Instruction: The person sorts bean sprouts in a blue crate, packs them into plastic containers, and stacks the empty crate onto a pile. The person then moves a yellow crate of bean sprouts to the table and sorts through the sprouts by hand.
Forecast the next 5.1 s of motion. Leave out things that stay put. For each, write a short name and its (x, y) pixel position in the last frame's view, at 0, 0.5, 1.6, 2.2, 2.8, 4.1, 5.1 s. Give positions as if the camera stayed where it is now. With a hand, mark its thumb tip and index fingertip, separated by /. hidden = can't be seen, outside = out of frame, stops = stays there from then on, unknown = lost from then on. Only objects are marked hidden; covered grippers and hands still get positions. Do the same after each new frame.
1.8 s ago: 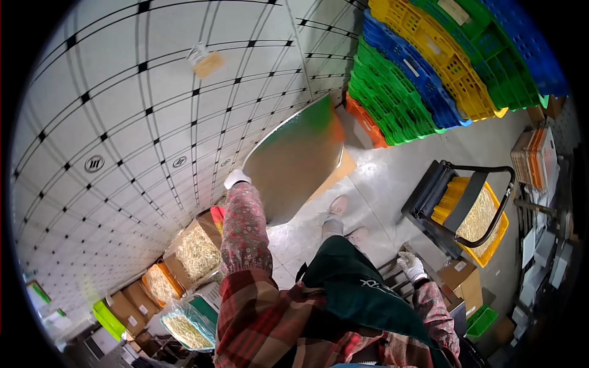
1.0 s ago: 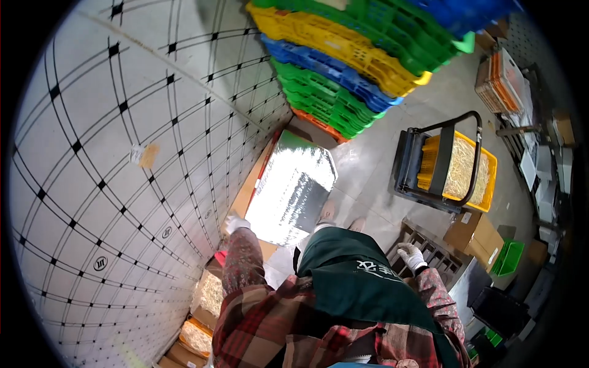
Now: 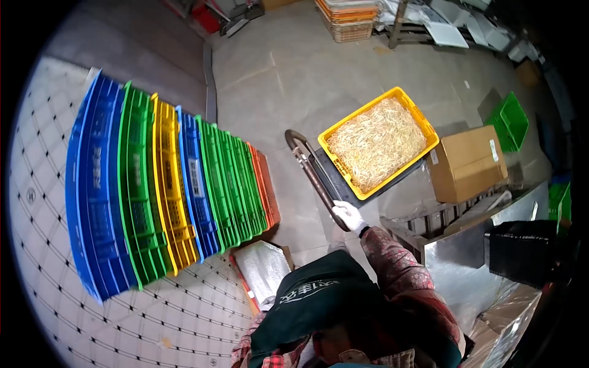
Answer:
platform cart with metal handle: (350, 166) (328, 154) (307, 127) (311, 129) (294, 126) stops
yellow crate of bean sprouts: (378, 143) (370, 136) (339, 143) (333, 158) (328, 161) (336, 167) (333, 194)
left hand: (272, 291)/(276, 292) (266, 227)/(267, 221) (313, 183)/(315, 184) (304, 216)/(305, 217) (324, 215)/(328, 217) (325, 209)/(327, 211) (257, 210)/(260, 216)
right hand: (332, 209)/(333, 205) (266, 167)/(267, 176) (392, 146)/(400, 150) (367, 183)/(371, 180) (347, 199)/(344, 202) (305, 108)/(313, 104) (356, 133)/(362, 133)

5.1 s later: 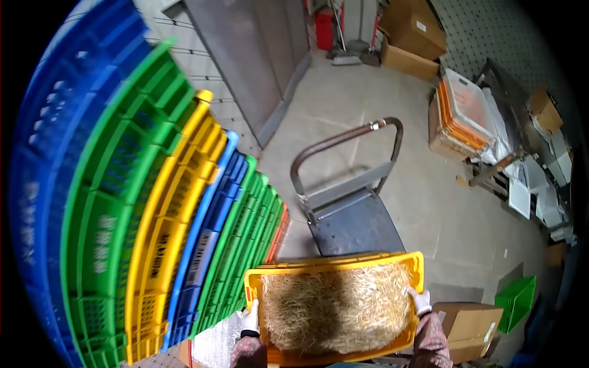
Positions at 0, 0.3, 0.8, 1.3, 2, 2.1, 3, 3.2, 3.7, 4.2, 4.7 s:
yellow crate of bean sprouts: (336, 309) (323, 338) (309, 367) outside hidden hidden hidden hidden hidden hidden hidden
left hand: (255, 302)/(254, 305) (220, 333)/(228, 337) outside/(225, 366) outside unknown
right hand: (409, 289)/(413, 289) (420, 313)/(417, 312) (434, 323)/(419, 314) outside outside outside unknown

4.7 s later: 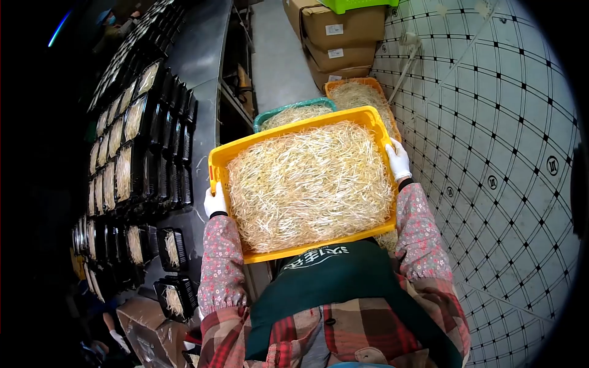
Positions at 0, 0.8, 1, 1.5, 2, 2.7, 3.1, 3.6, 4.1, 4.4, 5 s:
handful of bean sprouts: hidden hidden hidden hidden hidden (398, 155) (380, 185) (380, 191) hidden hidden hidden
right hand: (386, 144)/(390, 138) (347, 189)/(352, 152) (332, 231)/(317, 201) (359, 212)/(344, 196) (351, 225)/(341, 226) (408, 157)/(408, 140) (386, 194)/(392, 171) (389, 197)/(390, 180) (358, 179)/(367, 140) (387, 156)/(391, 147) (376, 124)/(372, 114)

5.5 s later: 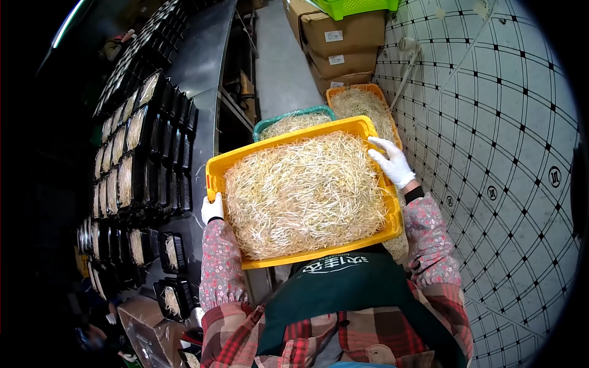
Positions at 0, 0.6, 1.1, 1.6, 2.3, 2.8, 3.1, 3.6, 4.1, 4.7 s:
left hand: (218, 193)/(213, 196) (213, 193)/(199, 192) (316, 154)/(312, 141) (324, 168)/(321, 155) (324, 174)/(319, 157) (332, 190)/(319, 174) (330, 188)/(316, 168) (307, 230)/(297, 209) (278, 281)/(277, 271) (259, 286)/(258, 278)
right hand: (367, 156)/(368, 139) (415, 148)/(418, 137) (370, 141)/(370, 132) (343, 133)/(346, 133) (416, 167)/(420, 162) (286, 166)/(287, 150) (318, 131)/(319, 128) (398, 171)/(402, 158) (262, 255)/(232, 244) (261, 254)/(248, 258)

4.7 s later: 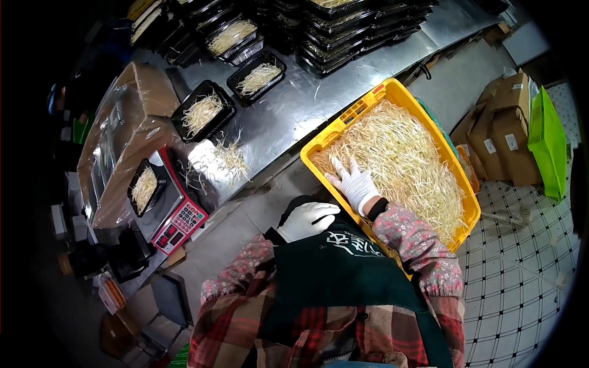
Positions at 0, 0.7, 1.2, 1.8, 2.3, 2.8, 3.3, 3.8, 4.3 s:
handful of bean sprouts: hidden (446, 209) (413, 295) hidden hidden hidden hidden hidden hidden
handful of bean sprouts: hidden hidden hidden hidden (373, 194) (459, 286) hidden hidden hidden
left hand: (330, 218)/(335, 211) (327, 190)/(332, 183) (332, 168)/(338, 162) (283, 186)/(287, 178) (283, 192)/(287, 184) (330, 180)/(334, 174) (336, 179)/(341, 173) (317, 189)/(323, 183) (349, 197)/(354, 189)
right hand: (347, 190)/(332, 177) (466, 219)/(470, 222) (425, 296)/(435, 287) (337, 184)/(323, 168) (377, 197)/(375, 185) (469, 298)/(474, 292) (429, 256)/(437, 238) (391, 241)/(387, 241) (458, 289)/(463, 283)

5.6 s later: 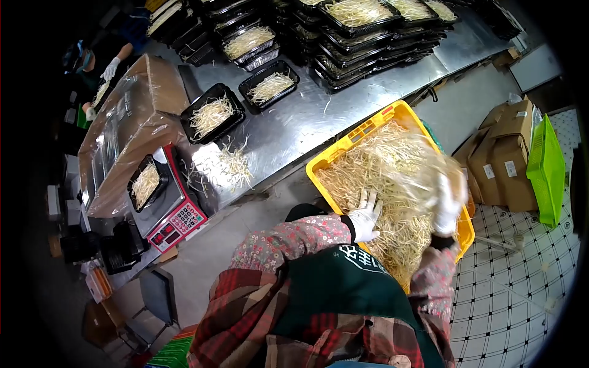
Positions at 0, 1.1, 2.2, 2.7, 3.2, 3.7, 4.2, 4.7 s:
handful of bean sprouts: hidden hidden hidden hidden (413, 156) (394, 141) (480, 272) hidden
left hand: (376, 234)/(379, 202) (406, 193)/(407, 179) (378, 186)/(384, 181) (368, 177)/(374, 158) (377, 184)/(384, 162) (377, 197)/(384, 176) (378, 186)/(385, 175) (393, 166)/(403, 157)
right hand: (439, 180)/(444, 168) (353, 165)/(375, 133) (431, 305)/(442, 305) (381, 203)/(398, 164) (414, 169)/(418, 145) (396, 147)/(397, 142) (482, 281)/(491, 274) (457, 266)/(466, 261)

